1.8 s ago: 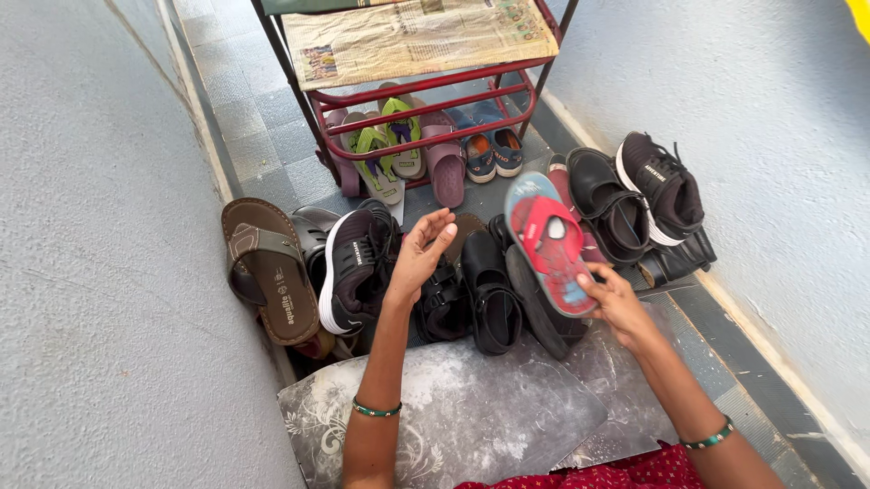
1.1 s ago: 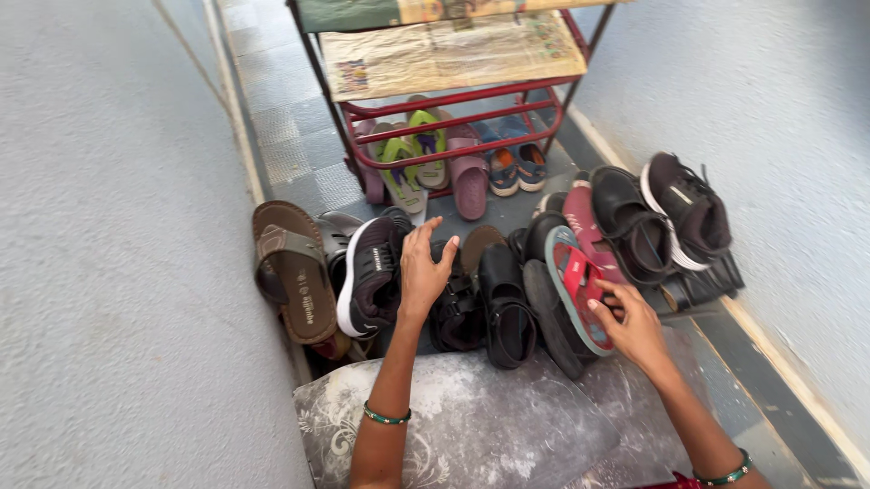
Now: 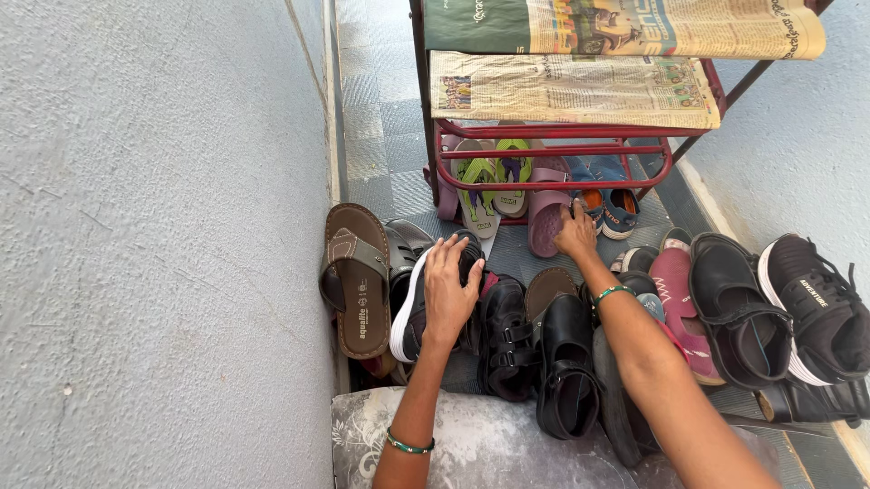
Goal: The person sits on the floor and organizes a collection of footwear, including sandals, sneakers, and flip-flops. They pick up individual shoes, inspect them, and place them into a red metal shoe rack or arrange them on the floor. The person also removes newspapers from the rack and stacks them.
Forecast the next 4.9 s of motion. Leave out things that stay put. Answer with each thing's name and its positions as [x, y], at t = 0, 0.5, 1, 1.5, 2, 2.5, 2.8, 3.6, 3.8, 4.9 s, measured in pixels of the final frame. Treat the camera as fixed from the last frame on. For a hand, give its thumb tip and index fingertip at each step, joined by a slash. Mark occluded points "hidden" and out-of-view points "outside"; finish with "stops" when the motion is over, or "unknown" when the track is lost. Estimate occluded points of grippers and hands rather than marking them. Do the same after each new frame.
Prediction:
pink two-strap sandal: [548, 206] [553, 227] [598, 292] [650, 337] [667, 349] [671, 362] [649, 358] [665, 360] [658, 356] [808, 331]
left hand: [480, 261]/[463, 239] [493, 264]/[476, 240] [552, 286]/[526, 252] [598, 353]/[593, 334] [612, 356]/[614, 341] [590, 334]/[609, 345] [615, 336]/[619, 338] [685, 331]/[670, 320] [685, 324]/[672, 308] [815, 376]/[788, 293]
right hand: [559, 233]/[561, 200] [580, 226]/[571, 207] [625, 313]/[627, 277] [672, 366]/[654, 343] [685, 374]/[659, 358] [669, 387]/[643, 369] [635, 397]/[618, 369] [715, 429]/[731, 408] [683, 433]/[711, 406] [768, 407]/[818, 384]

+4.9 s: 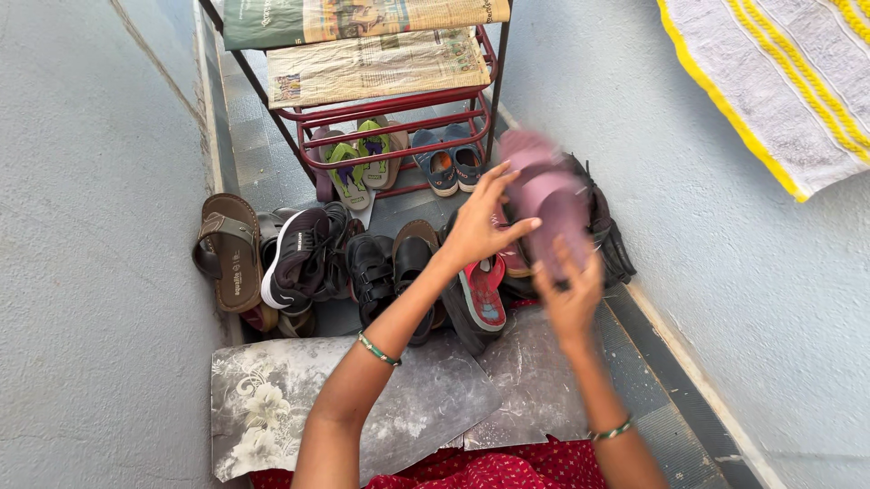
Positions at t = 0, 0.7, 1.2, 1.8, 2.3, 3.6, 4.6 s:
pink two-strap sandal: [546, 204] [600, 175] [606, 165] stops
green Hulk flip-flop: [347, 171] [347, 171] [347, 171] [347, 171] [357, 170] [389, 207] [397, 219]
left hand: [535, 227]/[515, 176] [554, 258]/[553, 220] [421, 231]/[401, 201] [335, 224]/[313, 209] [339, 229]/[316, 213] [376, 222]/[364, 201] [378, 231]/[371, 208]
right hand: [537, 267]/[558, 239] [618, 211]/[632, 202] [518, 211]/[524, 198] [384, 222]/[385, 211] [374, 201]/[373, 209] [424, 265]/[427, 259] [417, 286]/[424, 281]

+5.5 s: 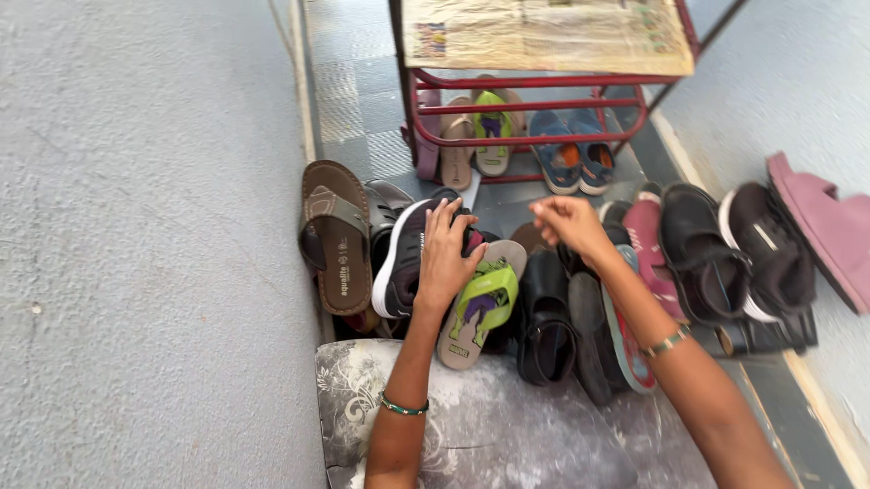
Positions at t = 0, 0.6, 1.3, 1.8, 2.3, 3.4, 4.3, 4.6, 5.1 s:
green Hulk flip-flop: [491, 126] [491, 126] [494, 133] [511, 205] [514, 230] [545, 244] [649, 285] stops
left hand: [483, 246]/[472, 219] [463, 227]/[447, 202] [464, 229]/[449, 205] [465, 227]/[452, 206] [497, 231]/[496, 210] [513, 245]/[504, 216] [507, 244]/[503, 214] [471, 231]/[461, 202] [451, 226]/[433, 202]
right hand: [538, 210]/[532, 211] [498, 166]/[499, 168] [499, 167]/[496, 170] [547, 218]/[537, 220] [541, 304]/[548, 296] [584, 301]/[580, 293] [670, 329]/[704, 312] [555, 255]/[559, 238] [455, 186]/[457, 182]

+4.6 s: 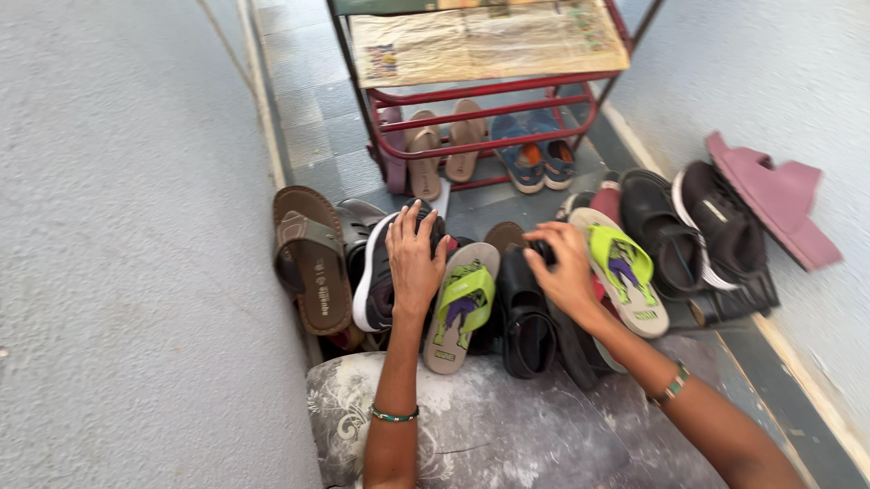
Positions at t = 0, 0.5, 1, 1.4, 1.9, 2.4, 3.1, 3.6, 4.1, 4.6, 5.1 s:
pink two-strap sandal: [391, 151] [391, 151] [397, 145] [408, 148] [435, 174] [451, 198] [498, 205] [553, 240] [573, 263] [601, 266] [609, 265]
left hand: [445, 239]/[433, 212] [427, 236]/[407, 215] [429, 236]/[407, 214] [427, 237]/[406, 216] [426, 241]/[407, 221] [424, 245]/[405, 223] [418, 238]/[400, 220] [526, 272]/[490, 242] [581, 306]/[519, 254] [611, 318]/[549, 257] [624, 329]/[561, 259]
right hand: [529, 253]/[531, 236] [430, 197]/[432, 193] [390, 184]/[426, 176] [422, 164]/[426, 172] [464, 175]/[469, 191] [472, 207]/[474, 221] [529, 203]/[526, 208] [583, 298]/[585, 268] [576, 322]/[586, 288] stops

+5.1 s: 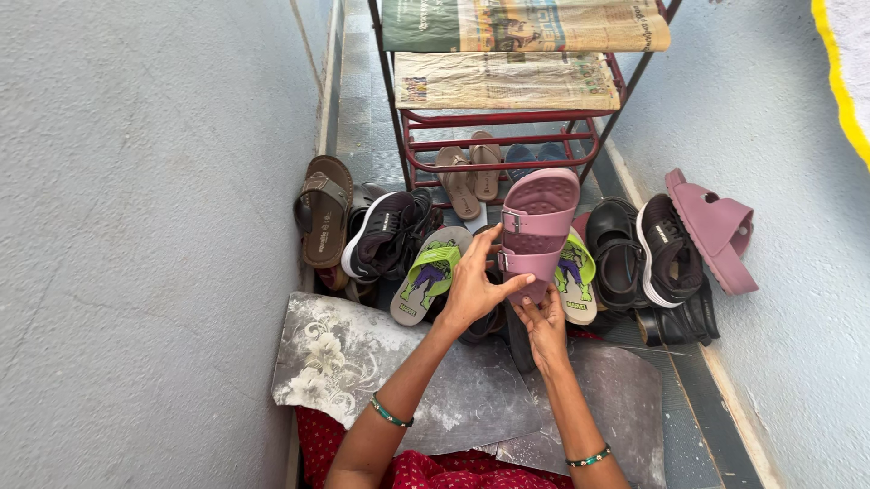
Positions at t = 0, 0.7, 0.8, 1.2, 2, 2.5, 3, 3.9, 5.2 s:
pink two-strap sandal: [537, 235] [391, 217] [367, 213] [333, 211] [320, 217] stops
beige thong sandal: [457, 182] [457, 182] [457, 182] [457, 182] [457, 182] [466, 189] [468, 196] [473, 206] [525, 224]
left hand: [534, 280]/[500, 223] [370, 222]/[363, 205] [346, 219]/[340, 201] [315, 217]/[308, 198] [442, 192]/[438, 163] [442, 201]/[439, 169] [440, 207]/[438, 174] [444, 199]/[436, 173] [505, 244]/[497, 227]
right hand: [524, 298]/[537, 277] [427, 282]/[432, 260] [420, 281]/[420, 265] [434, 281]/[428, 277] [484, 209]/[484, 201] [471, 205]/[474, 184] [467, 195]/[472, 185] [481, 193]/[483, 187] [549, 253]/[552, 238]

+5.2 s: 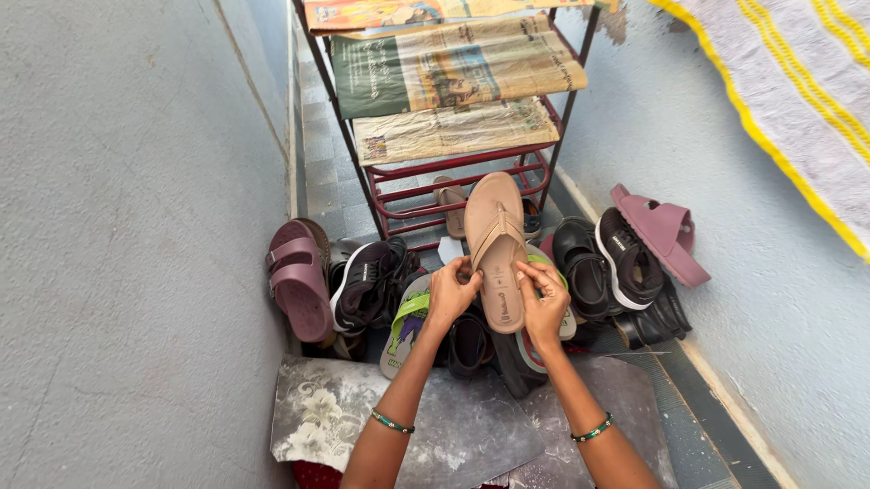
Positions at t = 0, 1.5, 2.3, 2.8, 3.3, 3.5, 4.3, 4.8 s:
beige thong sandal: [496, 251] [612, 245] [625, 249] stops
beige thong sandal: [450, 206] [450, 206] [450, 206] [450, 206] [461, 200] [461, 200] [466, 232] [466, 240]
left hand: [480, 273]/[471, 258] [571, 310]/[565, 283] [451, 265]/[439, 242] [416, 261]/[403, 237] [416, 262]/[404, 242] [415, 265]/[403, 245] [424, 266]/[410, 248] [483, 280]/[471, 269]
right hand: [520, 275]/[520, 261] [636, 253]/[635, 245] [516, 238]/[514, 232] [472, 236]/[481, 234] [458, 234]/[485, 218] [460, 234]/[481, 219] [473, 228]/[485, 240] [481, 292]/[504, 272]

